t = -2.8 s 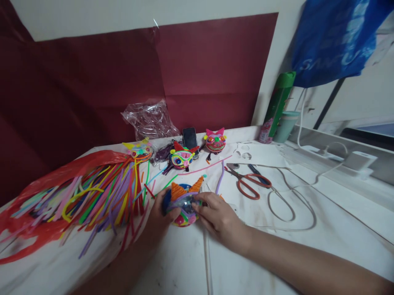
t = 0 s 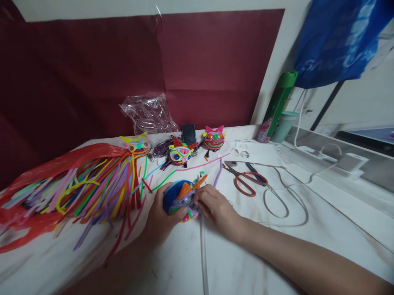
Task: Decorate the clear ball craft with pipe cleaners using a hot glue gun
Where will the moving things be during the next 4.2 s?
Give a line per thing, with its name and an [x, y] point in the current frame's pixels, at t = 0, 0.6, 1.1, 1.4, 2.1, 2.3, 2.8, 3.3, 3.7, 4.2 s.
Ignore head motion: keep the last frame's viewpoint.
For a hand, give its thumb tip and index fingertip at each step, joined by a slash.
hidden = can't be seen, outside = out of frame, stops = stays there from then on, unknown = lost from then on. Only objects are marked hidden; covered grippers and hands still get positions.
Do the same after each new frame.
clear ball craft with orange ears: [181, 201] [181, 200] [182, 201] [180, 199] [176, 201] [177, 199] [182, 198] [177, 197] stops
right hand: [198, 201]/[196, 208] [199, 199]/[196, 204] [198, 202]/[197, 210] [208, 188]/[209, 196] [197, 210]/[186, 203] [194, 208]/[192, 192] [188, 215]/[191, 184] [198, 201]/[189, 191] [193, 206]/[190, 184] [195, 205]/[190, 186]

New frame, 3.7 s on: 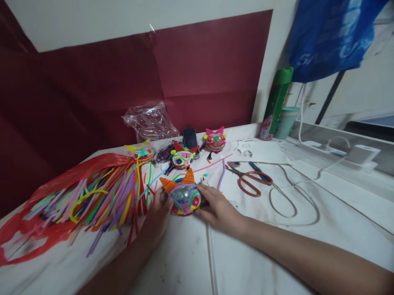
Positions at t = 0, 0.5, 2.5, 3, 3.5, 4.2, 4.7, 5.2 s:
clear ball craft with orange ears: [182, 197] [183, 199] [178, 191] [179, 192] [182, 198] [192, 205] [193, 204] [198, 193]
white hot glue gun: hidden hidden [216, 176] [229, 171] [226, 177] stops
left hand: [173, 196]/[169, 187] [151, 189]/[155, 199] [174, 194]/[168, 190] [173, 198]/[171, 190] [179, 207]/[172, 191] [179, 207]/[177, 195] [180, 207]/[178, 194] [150, 201]/[152, 201]
right hand: [197, 210]/[193, 188] [199, 208]/[193, 190] [230, 183]/[224, 179] [241, 178]/[236, 177] [217, 196]/[214, 178] [196, 213]/[192, 188] [196, 211]/[196, 183] [199, 201]/[200, 183]

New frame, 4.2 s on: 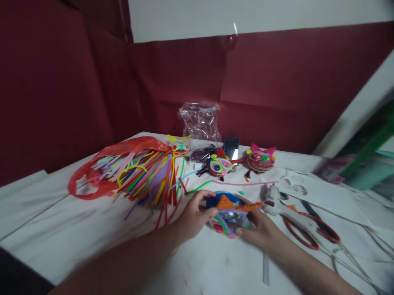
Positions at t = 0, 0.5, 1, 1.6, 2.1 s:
clear ball craft with orange ears: [229, 216] [229, 215] [236, 206] stops
left hand: [216, 212]/[214, 198] [218, 213]/[215, 198] [182, 192]/[182, 193] [164, 186]/[166, 187] [169, 182]/[168, 188]
right hand: [234, 226]/[230, 198] [234, 225]/[234, 195] [238, 216]/[240, 196] stops

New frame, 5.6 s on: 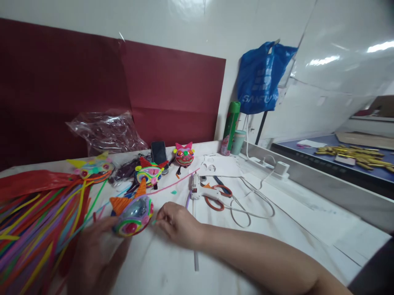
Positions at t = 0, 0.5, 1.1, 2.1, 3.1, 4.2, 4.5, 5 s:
short green pipe cleaner piece: hidden [152, 242] [150, 250] [150, 247] [153, 233] [151, 244] [154, 241] [156, 242]
left hand: [129, 230]/[118, 216] [146, 246]/[147, 255] [150, 252]/[153, 254] [143, 254]/[139, 267] [136, 242]/[140, 251] [146, 246]/[148, 255] [152, 244]/[150, 251] [154, 245]/[152, 253]
right hand: [159, 223]/[159, 226] [156, 244]/[155, 247] [158, 247]/[157, 256] [155, 249]/[152, 254] [160, 230]/[166, 242] [154, 242]/[152, 250] [205, 172]/[204, 175] [207, 199]/[207, 190]

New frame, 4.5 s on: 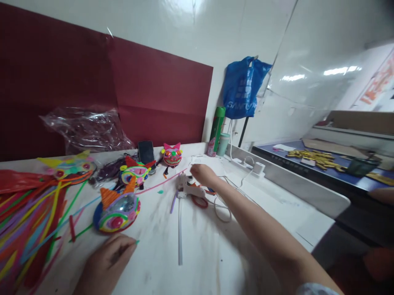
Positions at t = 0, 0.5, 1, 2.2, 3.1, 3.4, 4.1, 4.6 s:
white hot glue gun: [188, 188] [183, 189] [178, 195] [174, 199] stops
red-handled scissors: [200, 197] [200, 197] [195, 190] [205, 182] [149, 247] [148, 249] [156, 236] [156, 250]
short green pipe cleaner piece: [137, 242] [139, 243] [142, 245] [136, 241] hidden hidden hidden [140, 256]
left hand: [136, 244]/[133, 252] [137, 245]/[135, 254] [138, 250]/[136, 258] [134, 246]/[134, 251] [127, 247]/[128, 248] [127, 248]/[129, 254] [128, 245]/[127, 250] [147, 261]/[143, 260]
right hand: [191, 173]/[191, 176] [192, 199]/[193, 190] [197, 196]/[200, 193] [207, 183]/[207, 178] [147, 261]/[151, 244] [149, 263]/[151, 247] [152, 239]/[159, 235] [148, 252]/[153, 242]

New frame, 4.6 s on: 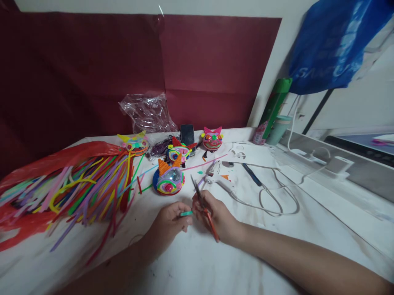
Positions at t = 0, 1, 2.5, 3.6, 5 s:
red-handled scissors: [206, 211] [203, 212] [212, 203] [246, 182] [239, 190]
short green pipe cleaner piece: [186, 214] [180, 210] hidden [180, 214] [171, 184]
left hand: [192, 219]/[189, 217] [183, 211]/[184, 214] [182, 208]/[181, 216] [181, 204]/[180, 208] [145, 182]/[150, 187]
right hand: [194, 212]/[197, 206] [197, 221]/[198, 209] [203, 200]/[209, 204] [244, 176]/[238, 171] [173, 182]/[180, 186]

